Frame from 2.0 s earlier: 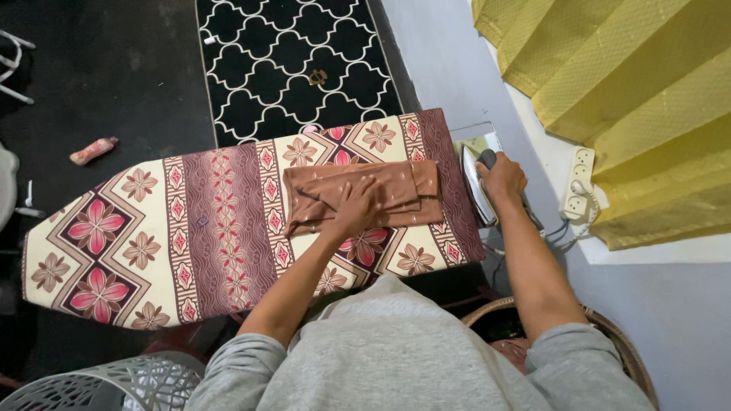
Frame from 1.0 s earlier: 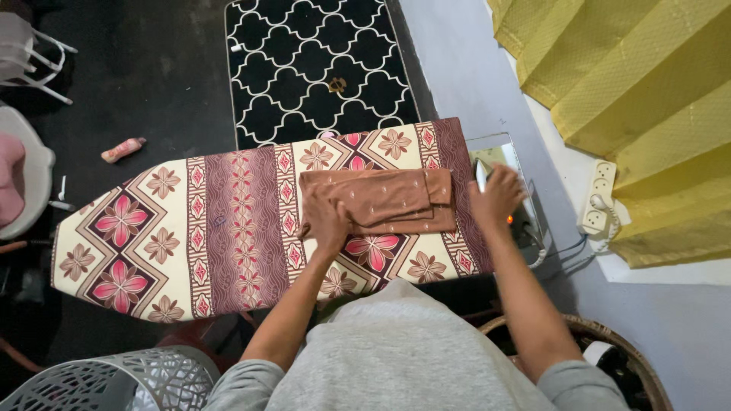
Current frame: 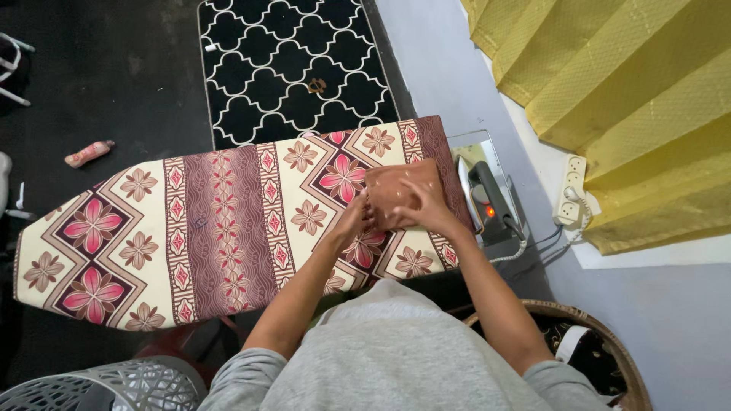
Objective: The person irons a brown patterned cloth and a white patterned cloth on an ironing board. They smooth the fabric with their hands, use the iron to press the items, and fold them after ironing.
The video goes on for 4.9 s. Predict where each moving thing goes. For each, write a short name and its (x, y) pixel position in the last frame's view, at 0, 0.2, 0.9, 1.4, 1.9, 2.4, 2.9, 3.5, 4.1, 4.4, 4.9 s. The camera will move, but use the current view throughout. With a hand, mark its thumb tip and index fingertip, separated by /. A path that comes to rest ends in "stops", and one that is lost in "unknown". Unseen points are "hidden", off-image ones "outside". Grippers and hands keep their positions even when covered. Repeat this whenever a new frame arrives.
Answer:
brown patterned buttoned shirt: (404, 194) (405, 192) (407, 193) (379, 199) (377, 203) (403, 198) (405, 202) (375, 196) (360, 187) (352, 196) (373, 192)
grey and white clothes iron: (488, 203) (485, 201) (472, 185) (408, 202) (399, 199) (447, 203) (471, 211) (463, 196) (368, 208) (369, 195) (406, 216)
left hand: (367, 190)/(376, 194) (376, 201)/(369, 195) (383, 209)/(363, 192) (353, 211)/(339, 199) (360, 213)/(367, 192) (385, 179)/(385, 170) (403, 192)/(397, 184) (338, 204)/(344, 194) (331, 220)/(331, 225) (332, 219)/(325, 220) (365, 211)/(357, 188)
right hand: (396, 214)/(403, 183) (458, 180)/(467, 162) (471, 163)/(488, 142) (397, 168)/(414, 164) (390, 178)/(403, 171) (447, 175)/(464, 173) (472, 187)/(487, 186) (461, 172)/(478, 169) (350, 191)/(360, 179) (361, 172)/(376, 161) (400, 197)/(417, 189)

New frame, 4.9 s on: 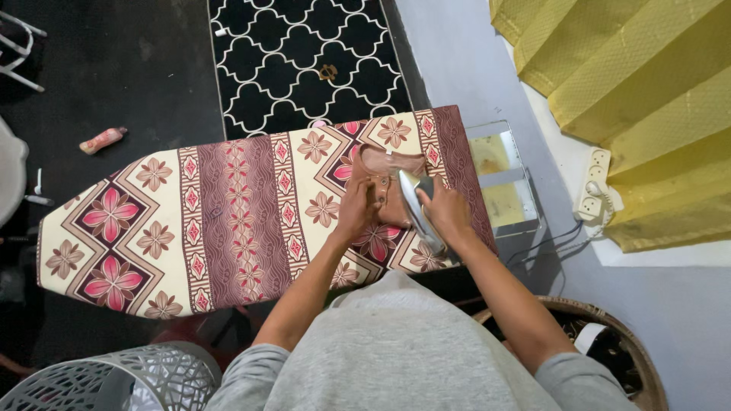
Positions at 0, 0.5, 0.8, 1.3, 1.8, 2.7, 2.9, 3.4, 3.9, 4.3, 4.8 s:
brown patterned buttoned shirt: (388, 186) (380, 191) (373, 195) (394, 190) (437, 199) (518, 349) (515, 340) (569, 389) stops
grey and white clothes iron: (425, 211) (493, 185) (499, 194) (489, 191) (513, 204) stops
plain white garment: hidden hidden hidden hidden hidden hidden hidden hidden (171, 344) (171, 344) (187, 363)
left hand: (380, 206)/(372, 182) (364, 200)/(343, 185) (359, 194)/(348, 190) (383, 189)/(377, 181) (417, 192)/(416, 181) (497, 326)/(512, 307) (495, 321)/(507, 295) (526, 333)/(531, 318) (387, 331)/(395, 316) (181, 364)/(186, 347) outside
right hand: (416, 192)/(434, 184) (477, 167)/(495, 161) (483, 175)/(498, 171) (474, 175)/(489, 172) (480, 182)/(496, 182) (541, 373)/(552, 358) (527, 356)/(547, 348) (560, 347)/(546, 331) (431, 325)/(418, 315) (238, 316)/(227, 311) (178, 333)/(179, 307)

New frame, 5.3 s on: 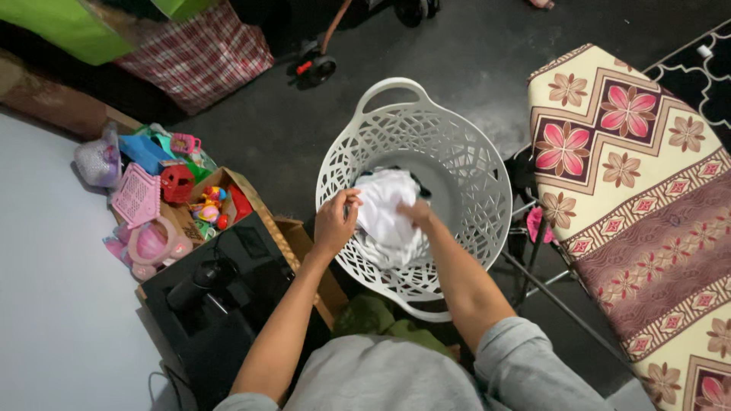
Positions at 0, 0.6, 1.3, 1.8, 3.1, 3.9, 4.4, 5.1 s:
white printed shirt with navy cuffs: hidden hidden (447, 197) (514, 207) outside (717, 320) outside outside
plain white garment: (386, 212) (375, 196) (397, 193) (439, 219) stops
left hand: (356, 203)/(357, 193) (355, 197)/(353, 186) (371, 197)/(370, 187) (429, 193)/(424, 169) outside outside outside outside
right hand: (393, 203)/(402, 209) (387, 193)/(388, 191) (431, 176)/(423, 166) (542, 183)/(542, 169) outside outside outside outside

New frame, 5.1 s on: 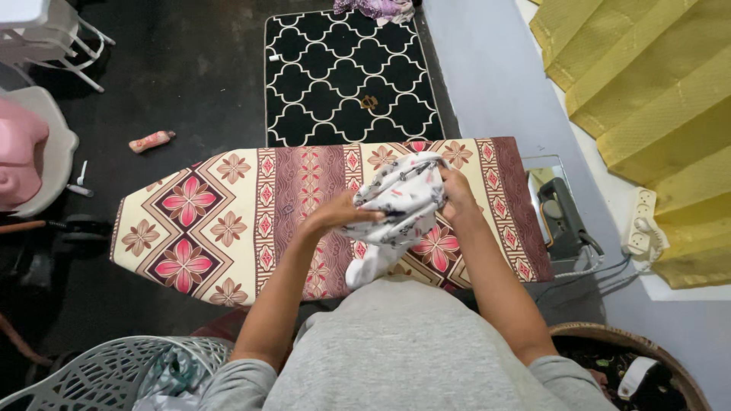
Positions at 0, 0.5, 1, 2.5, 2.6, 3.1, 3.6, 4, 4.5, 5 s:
white printed shirt with navy cuffs: (396, 205) (386, 210) (364, 206) (367, 209) (370, 208) (364, 195) (369, 198) (361, 198) (398, 190) (390, 202)
left hand: (375, 212)/(376, 198) (372, 210)/(371, 193) (364, 179)/(358, 174) (347, 177)/(348, 170) (348, 177)/(352, 170) (319, 172)/(320, 163) (326, 167)/(335, 170) (353, 169)/(340, 152) (392, 209)/(395, 198) (378, 176)/(385, 168)
right hand: (434, 165)/(424, 162) (412, 166)/(402, 170) (404, 189)/(396, 175) (380, 208)/(368, 201) (391, 200)/(381, 190) (462, 171)/(464, 161) (442, 168)/(444, 158) (399, 187)/(386, 175) (410, 155)/(403, 158) (407, 153)/(421, 159)

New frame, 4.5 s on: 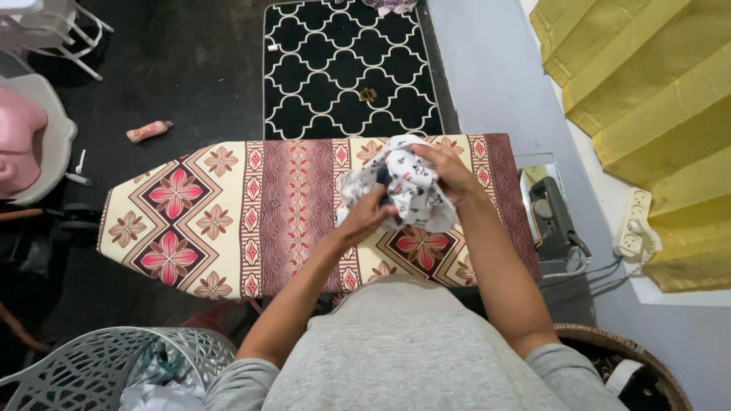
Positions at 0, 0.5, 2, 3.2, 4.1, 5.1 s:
white printed shirt with navy cuffs: (402, 186) (394, 198) (372, 184) (365, 171) (374, 167) (382, 167)
left hand: (395, 205)/(399, 194) (382, 171)/(389, 163) (393, 191)/(376, 165) (299, 148)/(311, 157) (356, 132)/(355, 134) (370, 207)/(359, 202)
right hand: (415, 150)/(408, 153) (412, 149)/(426, 155) (383, 202)/(370, 188) (479, 152)/(493, 157) (482, 166)/(492, 138) (478, 207)/(485, 176)

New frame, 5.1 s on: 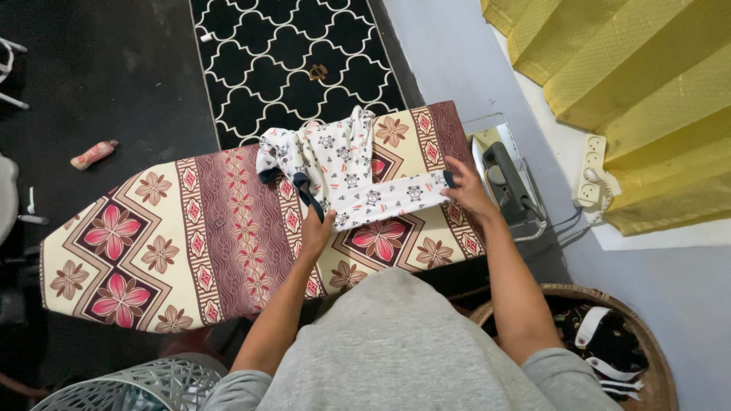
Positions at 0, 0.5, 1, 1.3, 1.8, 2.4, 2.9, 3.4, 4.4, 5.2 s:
grey and white clothes iron: (503, 183) (503, 183) (503, 183) (489, 174) (494, 166) (412, 204) (377, 222) (371, 215) (441, 202) (483, 183)
left hand: (333, 212)/(321, 207) (334, 210)/(316, 207) (334, 206)/(315, 202) (334, 202)/(321, 188) (359, 183)/(374, 171) (340, 195)/(341, 178) (323, 214)/(301, 204) (315, 211)/(302, 206) (368, 219)/(362, 198) (359, 226)/(363, 203)
right hand: (441, 194)/(444, 161) (438, 178)/(434, 170) (450, 177)/(453, 163) (482, 168)/(498, 146) (491, 163)/(508, 145) (397, 204)/(409, 192) (375, 223)/(381, 205) (366, 215)/(378, 202) (432, 189)/(455, 182) (476, 164)/(493, 158)

